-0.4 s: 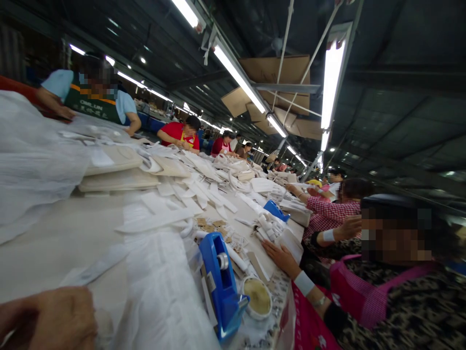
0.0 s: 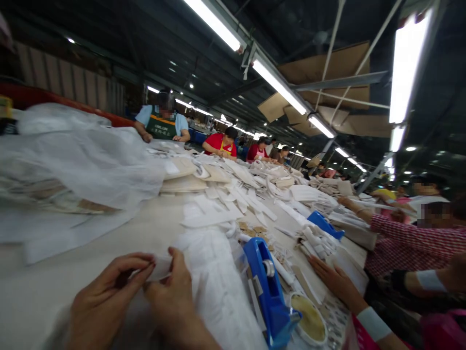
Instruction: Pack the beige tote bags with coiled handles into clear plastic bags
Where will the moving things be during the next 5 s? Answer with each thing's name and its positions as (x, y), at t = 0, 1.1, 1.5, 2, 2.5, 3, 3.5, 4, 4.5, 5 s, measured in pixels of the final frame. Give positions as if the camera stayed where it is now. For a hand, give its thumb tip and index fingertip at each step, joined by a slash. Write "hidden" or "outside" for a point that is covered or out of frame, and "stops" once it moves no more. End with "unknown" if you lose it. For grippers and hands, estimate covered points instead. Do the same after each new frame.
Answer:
white tissue paper strip: (160, 267) (154, 297) outside outside outside outside outside outside outside outside
left hand: (153, 263)/(148, 264) (96, 259)/(107, 253) (108, 259)/(126, 256) outside outside unknown
right hand: (146, 283)/(162, 241) (125, 331)/(125, 327) outside outside unknown

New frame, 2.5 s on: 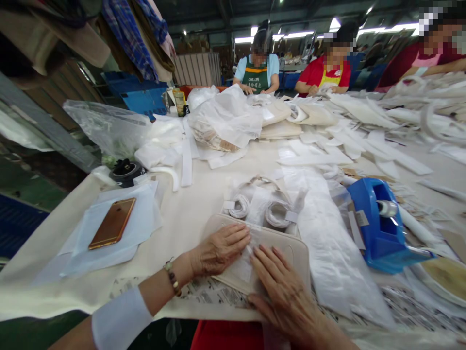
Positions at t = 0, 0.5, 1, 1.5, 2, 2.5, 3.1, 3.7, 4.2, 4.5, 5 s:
beige tote bag with coiled handles: (256, 256) (256, 256) (256, 256) (256, 255) (268, 217) (265, 216) (260, 221) stops
white tissue paper strip: (249, 253) (251, 253) (251, 246) (258, 269) (263, 266) (264, 263) (265, 259) (265, 219) (260, 216) (262, 216) (268, 221)
left hand: (238, 253)/(252, 240) (236, 294)/(251, 245) (240, 280)/(253, 247) (245, 277)/(256, 246) (259, 234)/(263, 212) (257, 235)/(261, 213) (265, 249)/(261, 217) (255, 233)/(264, 228) (252, 237)/(261, 236) (259, 223)/(264, 216) (255, 226)/(263, 209)
right hand: (256, 286)/(249, 257) (274, 297)/(255, 274) (299, 340)/(272, 321) (285, 328)/(263, 313) (279, 297)/(259, 288) (286, 306)/(262, 299) (293, 307)/(265, 296) (267, 208)/(264, 216) (257, 207)/(263, 211) (260, 205)/(264, 212) (276, 200)/(278, 191)

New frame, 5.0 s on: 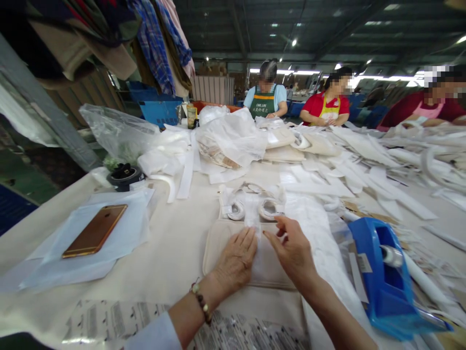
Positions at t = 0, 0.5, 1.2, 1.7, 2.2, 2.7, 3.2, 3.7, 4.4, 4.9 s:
piece of clear tape: hidden hidden (427, 331) (313, 277) (251, 226) (255, 226) (255, 226) hidden hidden hidden
left hand: (247, 255)/(257, 237) (249, 251)/(258, 239) (250, 252)/(257, 238) (247, 255)/(258, 239) (259, 261)/(260, 240) (258, 262)/(260, 242) (245, 252)/(256, 237) (250, 253)/(255, 242) (254, 256)/(255, 240) (255, 256)/(256, 240)
right hand: (272, 231)/(274, 221) (416, 273)/(412, 294) outside (304, 272)/(310, 291) (253, 217)/(253, 222) (254, 204)/(253, 199) (258, 267)/(247, 261) (436, 286)/(421, 297) outside outside

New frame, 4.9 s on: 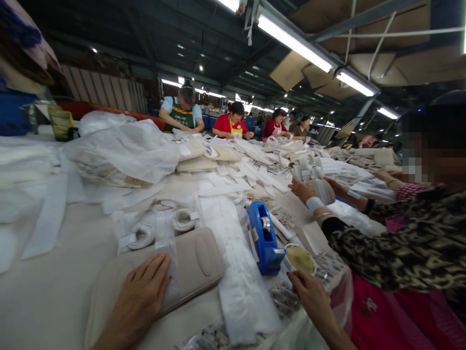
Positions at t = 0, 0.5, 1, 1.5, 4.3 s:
piece of clear tape: (287, 272) (230, 257) (170, 242) (164, 243) hidden
right hand: (287, 272)/(290, 287) (249, 279)/(249, 288) (179, 240)/(182, 246) (166, 234)/(172, 236) (261, 209)/(262, 207)

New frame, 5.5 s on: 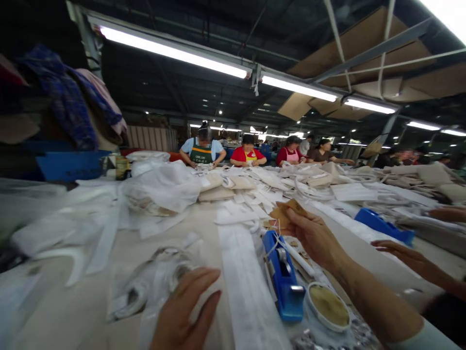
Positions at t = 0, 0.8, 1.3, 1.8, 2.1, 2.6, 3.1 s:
brown hang tag with string: (288, 213) (230, 252) (234, 269) (239, 283) (235, 288) (217, 304) (229, 308)
left hand: (215, 299)/(221, 279) (204, 278)/(200, 290) (195, 274)/(187, 285) (199, 276)/(190, 289) (204, 287)/(201, 283) (201, 301)/(208, 276) (173, 313)/(199, 287)
right hand: (285, 210)/(276, 205) (232, 244)/(226, 238) (242, 255)/(234, 254) (246, 269)/(239, 267) (244, 279)/(236, 272) (219, 295)/(215, 293) (234, 306)/(231, 293)

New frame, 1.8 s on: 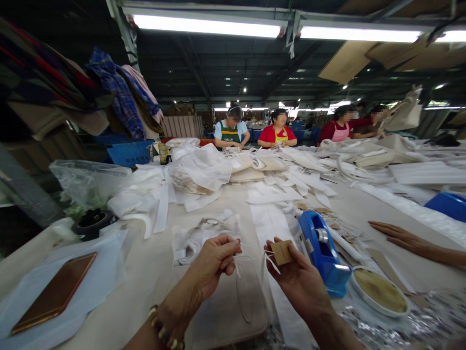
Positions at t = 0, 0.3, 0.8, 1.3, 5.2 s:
brown hang tag with string: (282, 253) (280, 255) (263, 266) (271, 272) hidden
left hand: (247, 241)/(238, 250) (255, 248)/(249, 246) (253, 259)/(256, 240) (229, 264)/(247, 249) unknown
right hand: (286, 243)/(279, 240) (285, 250)/(276, 243) (261, 260)/(257, 258) (276, 271)/(271, 261) unknown

